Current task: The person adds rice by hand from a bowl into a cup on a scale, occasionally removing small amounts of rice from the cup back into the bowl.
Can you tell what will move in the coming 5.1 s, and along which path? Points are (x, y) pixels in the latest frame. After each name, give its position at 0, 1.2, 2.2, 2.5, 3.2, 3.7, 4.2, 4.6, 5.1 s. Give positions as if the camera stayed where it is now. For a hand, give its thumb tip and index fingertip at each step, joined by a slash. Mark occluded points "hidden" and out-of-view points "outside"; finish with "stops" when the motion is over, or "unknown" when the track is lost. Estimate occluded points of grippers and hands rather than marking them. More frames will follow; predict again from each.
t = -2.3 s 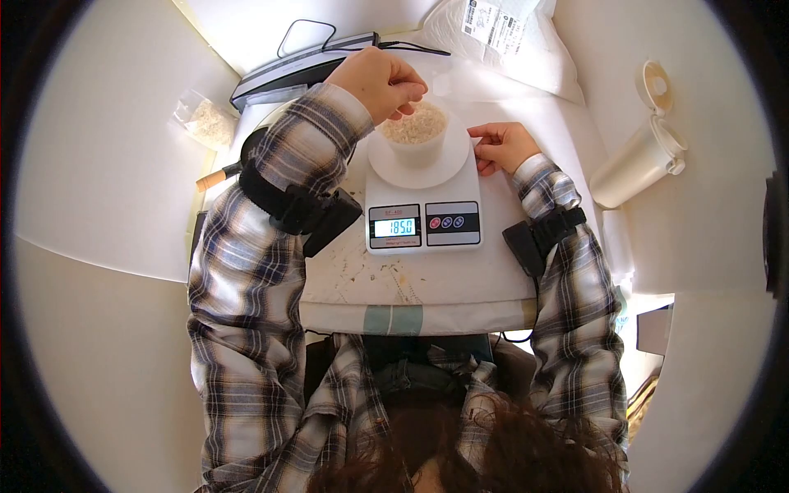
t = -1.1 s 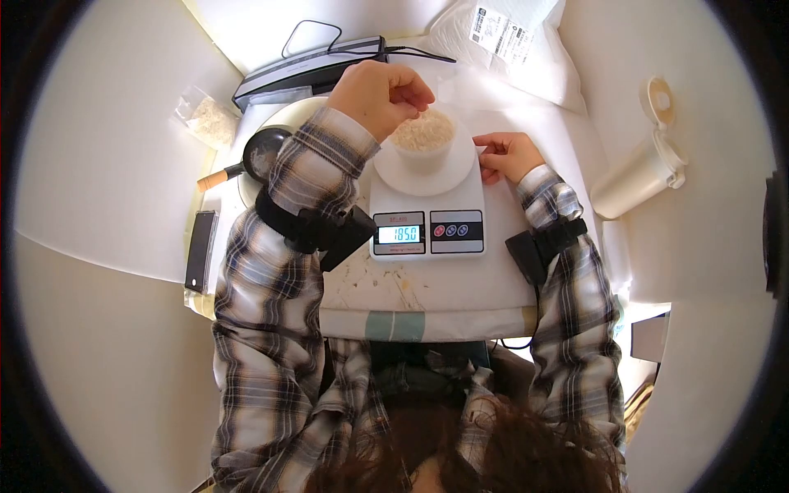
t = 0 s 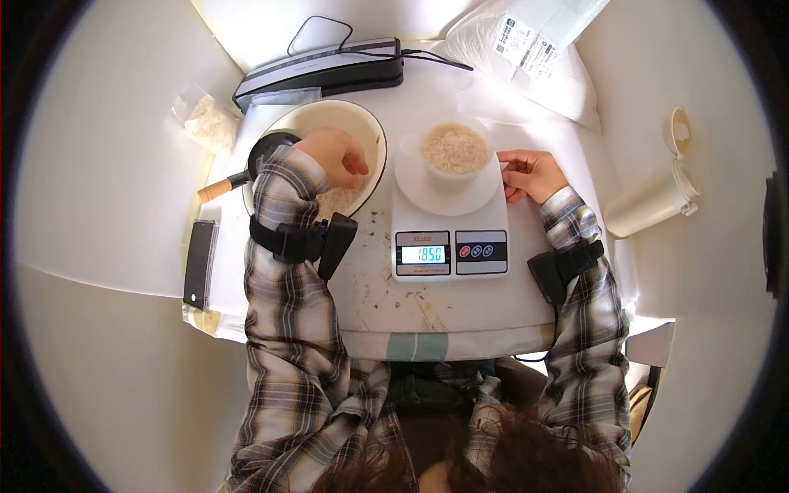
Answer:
left hand: (353, 181)/(357, 174) (320, 141)/(322, 140) (454, 124)/(456, 122) (446, 123)/(451, 121) (448, 122)/(461, 121) (451, 127)/(457, 123) (455, 124)/(461, 120) (458, 130)/(461, 121) (448, 115)/(461, 116)

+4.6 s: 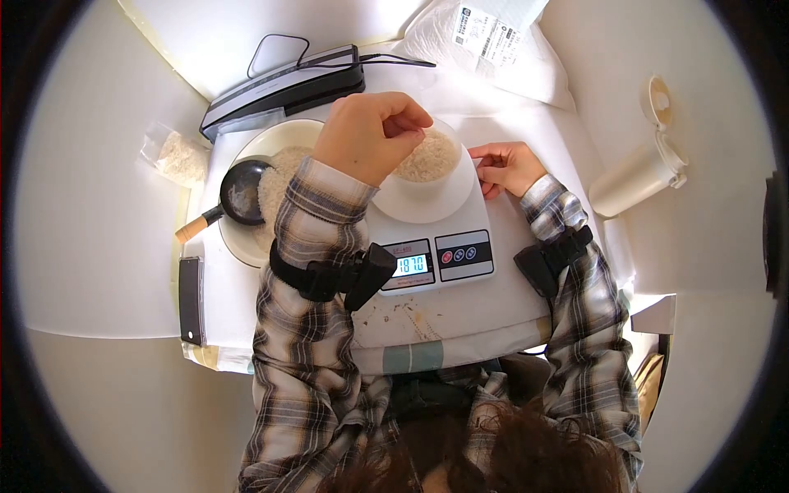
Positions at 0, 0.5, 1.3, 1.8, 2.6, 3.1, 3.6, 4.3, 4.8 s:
left hand: (418, 136)/(421, 126) (406, 122)/(420, 121) (411, 131)/(428, 117) (418, 132)/(426, 117) (405, 131)/(422, 116) (405, 122)/(420, 112) (410, 133)/(419, 115) (407, 116)/(410, 106) (291, 157)/(289, 155)

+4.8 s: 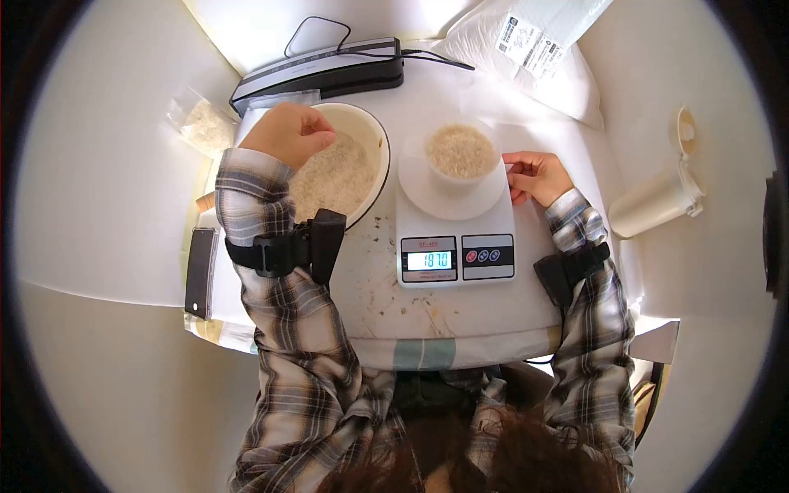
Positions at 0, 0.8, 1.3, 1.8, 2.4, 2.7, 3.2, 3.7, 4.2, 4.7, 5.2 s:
left hand: (331, 137)/(327, 136) (334, 166)/(338, 161) (338, 178)/(341, 175) (330, 163)/(335, 156) (323, 150)/(330, 145) (405, 128)/(403, 124) (469, 133)/(468, 128) (454, 122)/(461, 121) (469, 126)/(467, 120) (464, 134)/(471, 122) (475, 138)/(466, 130)

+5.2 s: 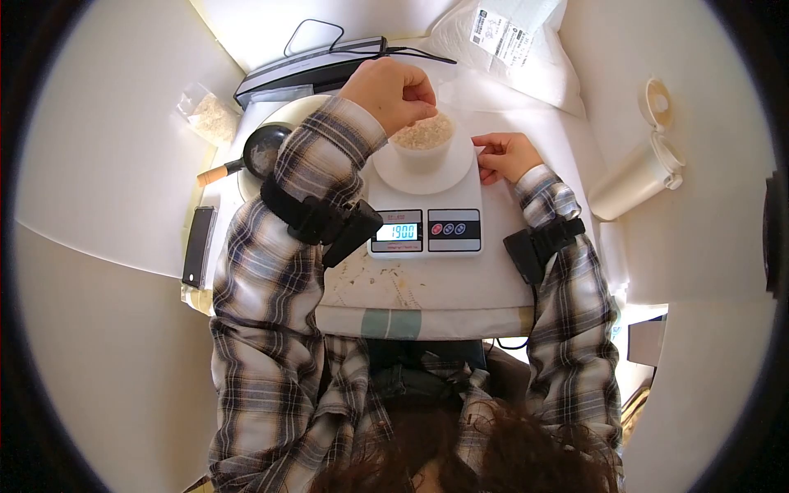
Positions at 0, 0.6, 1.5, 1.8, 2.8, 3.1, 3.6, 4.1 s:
pinch of white rice: (433, 112) hidden hidden hidden hidden (397, 116) (419, 107) (424, 105)
left hand: (428, 112)/(422, 107) (400, 89)/(395, 83) (314, 186)/(317, 181) (316, 167)/(316, 164) (328, 135)/(328, 132) (393, 114)/(391, 114) (413, 103)/(414, 102) (416, 104)/(419, 97)

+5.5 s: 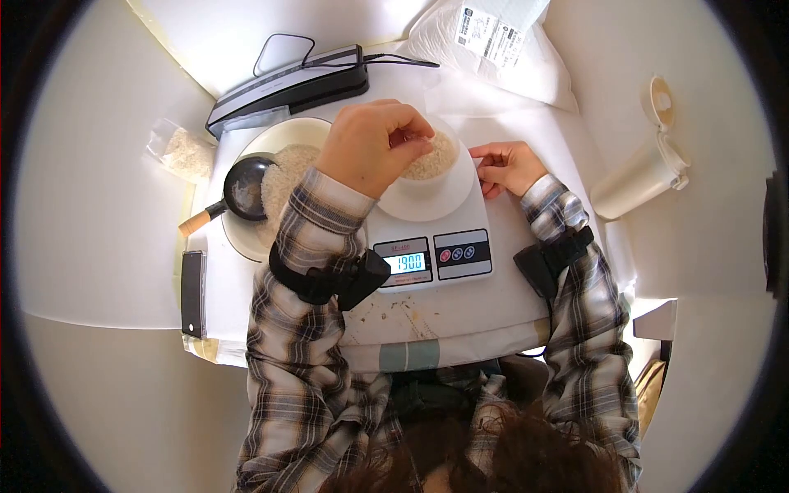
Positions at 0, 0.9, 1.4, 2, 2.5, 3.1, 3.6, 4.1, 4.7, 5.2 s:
left hand: (424, 145)/(418, 136) (421, 143)/(420, 134) (419, 134)/(424, 126) (424, 139)/(424, 132) (424, 138)/(426, 127) (424, 133)/(424, 128) (414, 125)/(422, 121) (418, 119)/(429, 115) (328, 126)/(331, 121) (313, 216)/(306, 201)

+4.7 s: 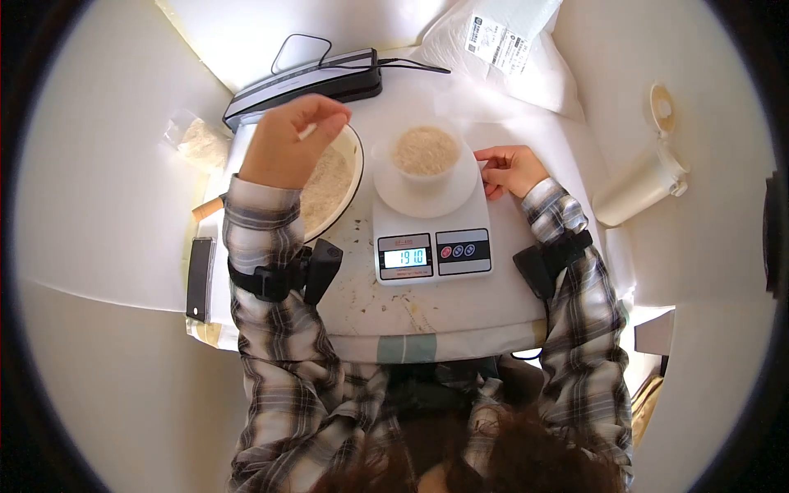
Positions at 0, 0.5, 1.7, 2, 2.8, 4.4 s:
pinch of white rice: hidden hidden (354, 135) (430, 125) stops
left hand: (341, 122)/(344, 118) (322, 208)/(316, 194) (354, 136)/(353, 131) (424, 126)/(423, 120) (415, 124)/(422, 118) (419, 119)/(429, 114)

